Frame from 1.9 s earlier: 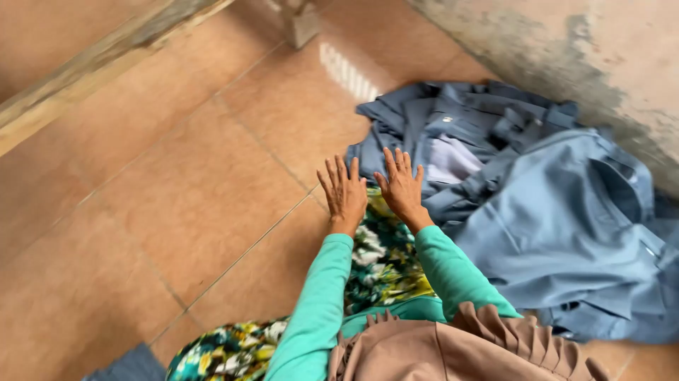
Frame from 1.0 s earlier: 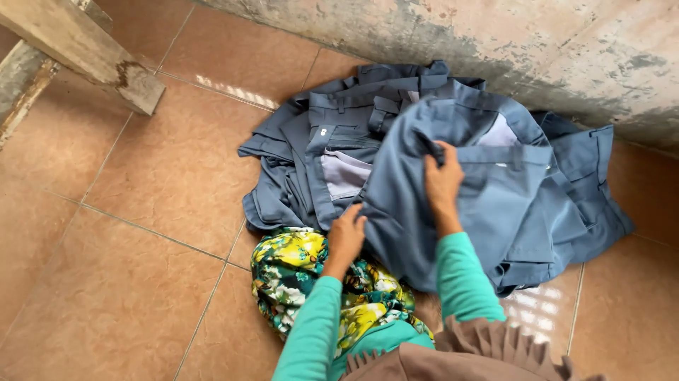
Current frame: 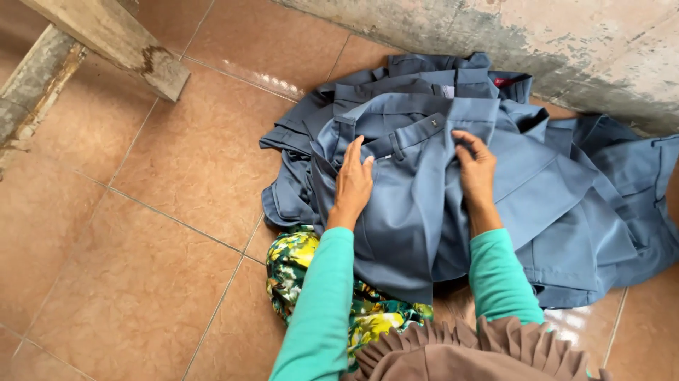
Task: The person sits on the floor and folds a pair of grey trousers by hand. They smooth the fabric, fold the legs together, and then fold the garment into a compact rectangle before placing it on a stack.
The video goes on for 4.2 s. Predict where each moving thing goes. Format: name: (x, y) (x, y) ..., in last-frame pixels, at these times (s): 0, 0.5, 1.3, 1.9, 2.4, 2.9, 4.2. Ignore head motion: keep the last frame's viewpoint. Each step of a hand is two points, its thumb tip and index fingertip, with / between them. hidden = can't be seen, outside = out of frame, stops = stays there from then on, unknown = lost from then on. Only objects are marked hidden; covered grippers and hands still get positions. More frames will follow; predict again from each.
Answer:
grey trousers: (456, 196) (431, 197) (371, 229) (338, 247) (266, 259) (222, 290) (166, 353)
left hand: (369, 159)/(362, 137) (332, 159)/(334, 153) (242, 313)/(254, 302) (197, 317)/(236, 294) (137, 329)/(151, 325) outside outside
right hand: (458, 148)/(454, 133) (406, 159)/(403, 142) (238, 299)/(230, 302) (247, 329)/(215, 319) (251, 323)/(224, 304) (203, 362)/(187, 363) (232, 343)/(201, 347)

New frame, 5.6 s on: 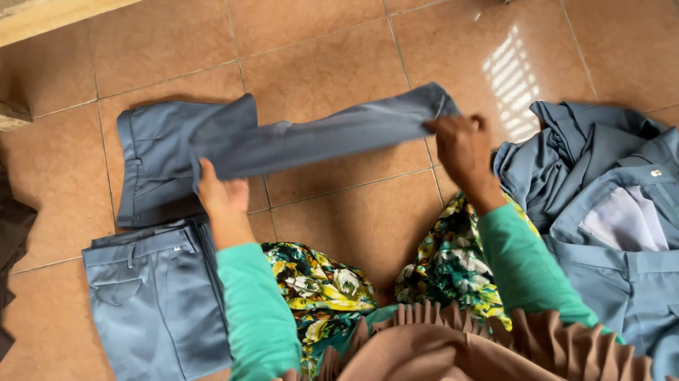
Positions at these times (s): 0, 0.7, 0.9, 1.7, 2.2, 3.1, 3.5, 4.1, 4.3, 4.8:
grey trousers: (265, 143) (270, 172) (264, 173) (258, 168) (265, 166) (332, 155) (310, 155) (297, 156) stops
left hand: (199, 154)/(212, 149) (260, 220)/(265, 231) (258, 218)/(268, 229) (239, 225)/(250, 229) (248, 212)/(259, 222) (386, 188)/(385, 171) (406, 181)/(407, 178) (312, 191)/(310, 196) (307, 193)/(299, 197) (295, 190)/(292, 202)
right hand: (440, 130)/(425, 128) (411, 180)/(423, 174) (373, 138)/(379, 123) (398, 148)/(414, 142) (401, 143)/(410, 133) (523, 110)/(522, 91) (402, 112)/(413, 83) (415, 174)/(425, 155) (424, 172)/(440, 158) (417, 175)/(432, 164)

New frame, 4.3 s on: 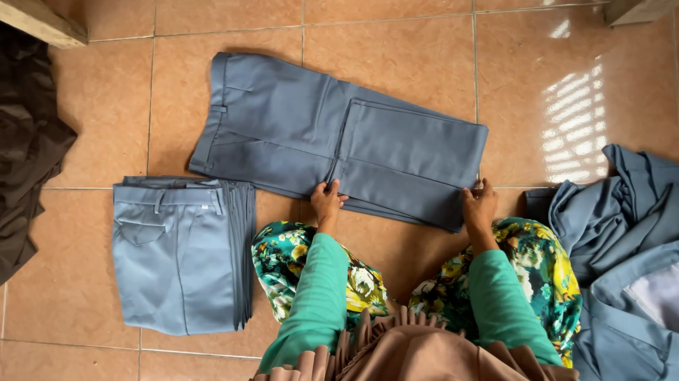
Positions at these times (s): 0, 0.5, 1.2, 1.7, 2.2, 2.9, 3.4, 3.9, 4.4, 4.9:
grey trousers: (339, 143) (337, 141) (430, 155) (401, 144) (401, 142) (381, 174) (360, 152) (387, 154) (378, 182) (323, 163)
left hand: (340, 180)/(330, 182) (329, 174)/(322, 185) (432, 214)/(430, 186) (324, 157)/(335, 164) (327, 175)/(312, 162) (353, 222)/(347, 212) (429, 160)/(407, 124) (380, 208)/(374, 215) (373, 218)/(359, 207) (251, 214)/(250, 194)
right hand: (465, 189)/(486, 179) (458, 190)/(475, 183) (558, 155)/(580, 144) (380, 183)/(385, 161) (410, 223)/(421, 193) (431, 237)/(424, 200) (398, 218)/(401, 207) (417, 225)/(417, 214) (451, 174)/(440, 176) (403, 89)/(420, 99)

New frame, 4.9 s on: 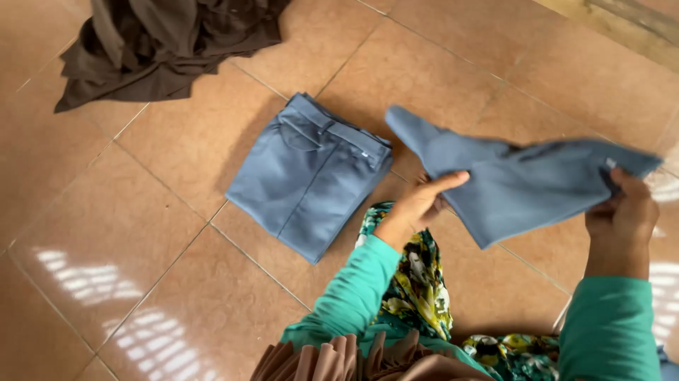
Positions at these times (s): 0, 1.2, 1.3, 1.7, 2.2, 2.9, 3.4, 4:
grey trousers: (525, 180) (308, 171) (312, 166) (312, 166) (312, 166) (312, 166) hidden hidden
left hand: (466, 177)/(467, 164) (280, 217)/(250, 205) (299, 208)/(272, 190) (361, 191)/(340, 169) (446, 204)/(439, 177) (559, 279)/(563, 251) outside outside
right hand: (615, 170)/(626, 186) (383, 162)/(402, 148) (384, 166)/(403, 144) (396, 176)/(414, 152) (472, 209)/(498, 195) (569, 287)/(606, 286) outside outside

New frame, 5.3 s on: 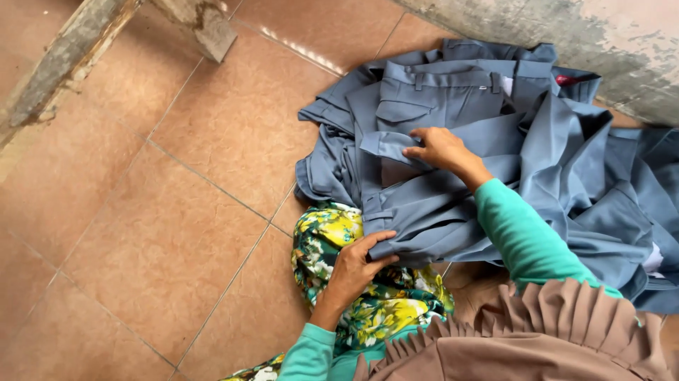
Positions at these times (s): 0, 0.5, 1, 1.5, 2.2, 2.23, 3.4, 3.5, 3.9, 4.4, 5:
grey trousers: (456, 201) (447, 198) (416, 203) (422, 202) (418, 198) (417, 197) (256, 134) (224, 132) (272, 197) (263, 213) (219, 252)
left hand: (398, 257)/(397, 232) (387, 213)/(374, 183) (334, 252)/(329, 207) (334, 216)/(331, 206) (309, 173)/(305, 160) (304, 171)/(300, 158) (95, 193)/(60, 166) (46, 226)/(20, 195) (139, 346)/(136, 337) (210, 308)/(255, 299) (179, 332)/(196, 333)
right hand: (403, 151)/(411, 136) (387, 157)/(387, 153) (344, 159)/(344, 145) (375, 157)/(352, 147) (405, 188)/(416, 176) (405, 185)/(416, 174) (271, 74)/(286, 68) (234, 75)/(244, 79) (256, 241)/(258, 241) (261, 271)/(264, 268) (265, 270)/(266, 272)

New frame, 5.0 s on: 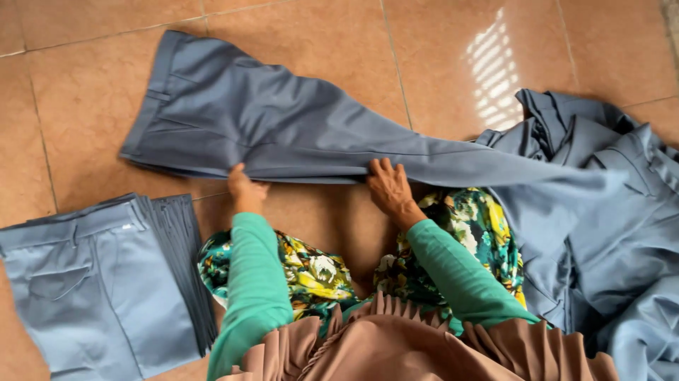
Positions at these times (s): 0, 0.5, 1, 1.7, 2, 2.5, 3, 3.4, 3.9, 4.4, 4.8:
grey trousers: (329, 132) (294, 138) (296, 144) (262, 140) (270, 132) (272, 132) (271, 133) (275, 131) (278, 133) (279, 130) (321, 132)
left hand: (242, 163)/(245, 175) (286, 171)/(291, 185) (277, 157)/(269, 171) (162, 132)/(164, 159) (157, 112)/(155, 140) (182, 169)/(181, 185) (312, 187)/(316, 173) (312, 184)/(311, 177) (307, 182)/(305, 179) (310, 171)/(303, 149) (347, 176)/(358, 151)
right hand: (377, 185)/(375, 187) (376, 157)/(375, 162) (369, 182)/(378, 187) (410, 159)/(400, 121) (451, 111)/(442, 109) (419, 178)/(412, 177) (435, 145)/(447, 138) (441, 137)/(448, 138) (444, 150)/(458, 145) (435, 150)/(444, 147) (508, 111)/(505, 84)

